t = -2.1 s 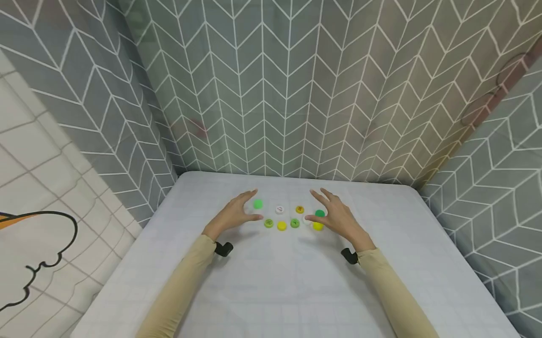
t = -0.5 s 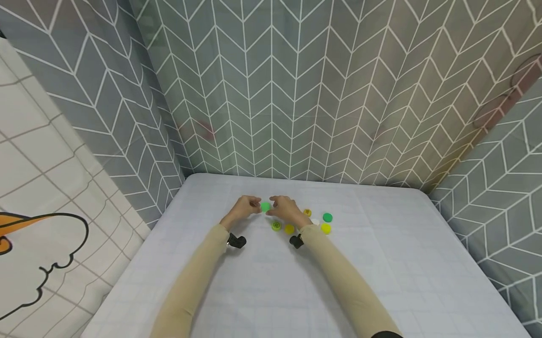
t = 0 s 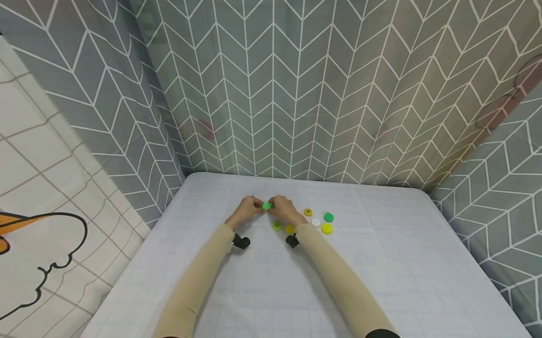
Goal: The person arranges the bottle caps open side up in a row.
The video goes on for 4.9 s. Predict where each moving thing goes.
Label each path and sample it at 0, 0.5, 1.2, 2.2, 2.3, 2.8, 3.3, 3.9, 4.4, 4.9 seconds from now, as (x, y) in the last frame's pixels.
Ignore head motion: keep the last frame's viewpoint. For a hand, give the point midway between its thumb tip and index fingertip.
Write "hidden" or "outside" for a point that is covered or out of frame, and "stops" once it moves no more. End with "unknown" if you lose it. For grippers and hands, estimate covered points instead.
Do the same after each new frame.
bright green bottle cap: (267, 206) (267, 206) (270, 207) (274, 220) (274, 219) (274, 214) (273, 212) (272, 210) (270, 216) (269, 234)
left hand: (263, 209) (263, 210) (267, 211) (269, 224) (269, 224) (267, 215) (267, 215) (268, 212) (268, 220) (266, 241)
right hand: (266, 208) (266, 208) (269, 210) (273, 221) (273, 220) (273, 218) (274, 213) (273, 211) (270, 220) (269, 239)

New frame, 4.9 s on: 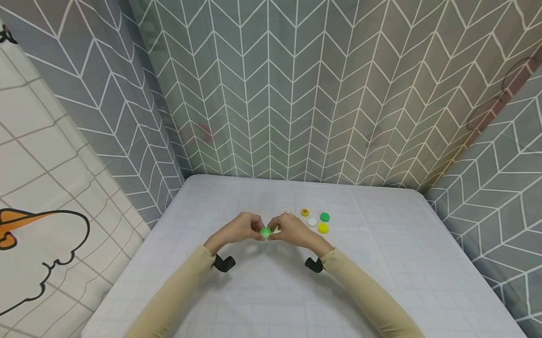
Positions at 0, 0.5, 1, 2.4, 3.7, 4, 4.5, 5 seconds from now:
bright green bottle cap: (265, 232) (264, 249) (264, 253) stops
left hand: (262, 239) (260, 254) (259, 259) (265, 233) (266, 213) (268, 218) (270, 226) (272, 228)
right hand: (265, 238) (263, 254) (263, 258) (277, 230) (282, 212) (278, 220) (275, 226) (275, 227)

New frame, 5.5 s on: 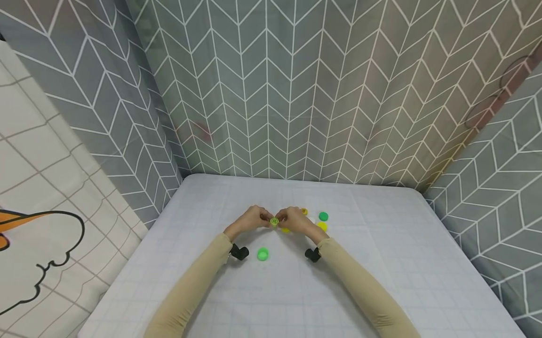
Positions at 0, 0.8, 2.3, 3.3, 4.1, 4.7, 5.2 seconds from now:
olive green bottle cap: (274, 222) (277, 219) (278, 214) (278, 218) (282, 236) (279, 255) (279, 255)
left hand: (271, 225) (274, 222) (274, 218) (276, 220) (279, 243) (276, 261) (276, 261)
right hand: (275, 224) (277, 221) (278, 216) (277, 221) (282, 243) (278, 260) (279, 260)

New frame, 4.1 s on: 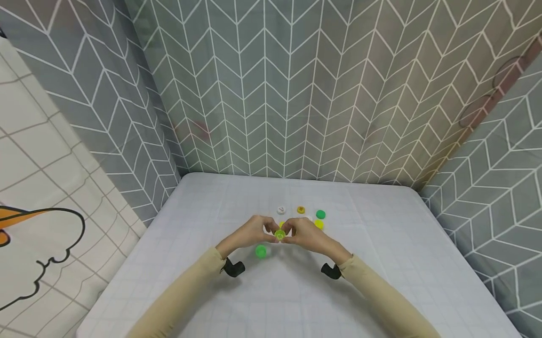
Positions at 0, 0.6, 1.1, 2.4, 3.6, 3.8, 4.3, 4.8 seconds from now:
olive green bottle cap: (279, 234) (277, 252) stops
left hand: (277, 240) (273, 258) (274, 258) (271, 225) (277, 209) (278, 211) stops
right hand: (280, 240) (276, 257) (277, 257) (291, 225) (283, 209) stops

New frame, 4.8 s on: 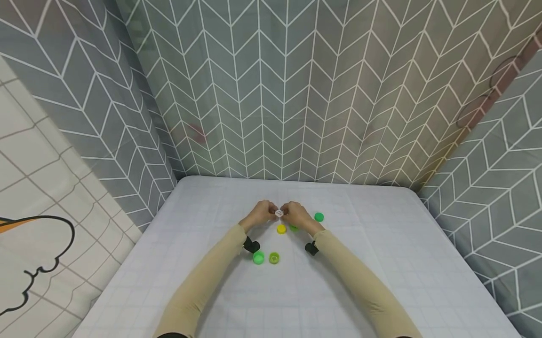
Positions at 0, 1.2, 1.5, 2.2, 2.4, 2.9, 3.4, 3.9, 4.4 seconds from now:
white bottle cap: (279, 213) (283, 213) (284, 218) (286, 215) (287, 216) (283, 217) (285, 219) (289, 228) (291, 245)
left hand: (276, 217) (281, 217) (281, 223) (283, 220) (283, 218) (283, 219) (284, 223) (289, 234) (289, 252)
right hand: (279, 216) (282, 216) (284, 222) (287, 218) (288, 217) (285, 219) (284, 223) (289, 234) (290, 252)

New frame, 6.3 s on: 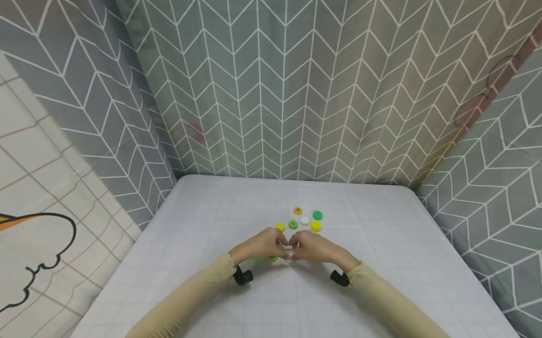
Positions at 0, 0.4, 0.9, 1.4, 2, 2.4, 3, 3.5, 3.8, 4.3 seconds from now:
yellow bottle cap: (280, 226) (280, 226) (280, 226) (280, 226) (280, 226) (280, 226) (280, 226) (283, 219) (289, 218) (293, 222)
left hand: (289, 256) (280, 235) (273, 221) (271, 215) (274, 222) (276, 228) (277, 230) (282, 222) (288, 223) (291, 228)
right hand: (288, 255) (293, 236) (296, 218) (292, 217) (281, 221) (280, 228) (279, 230) (282, 223) (288, 224) (293, 227)

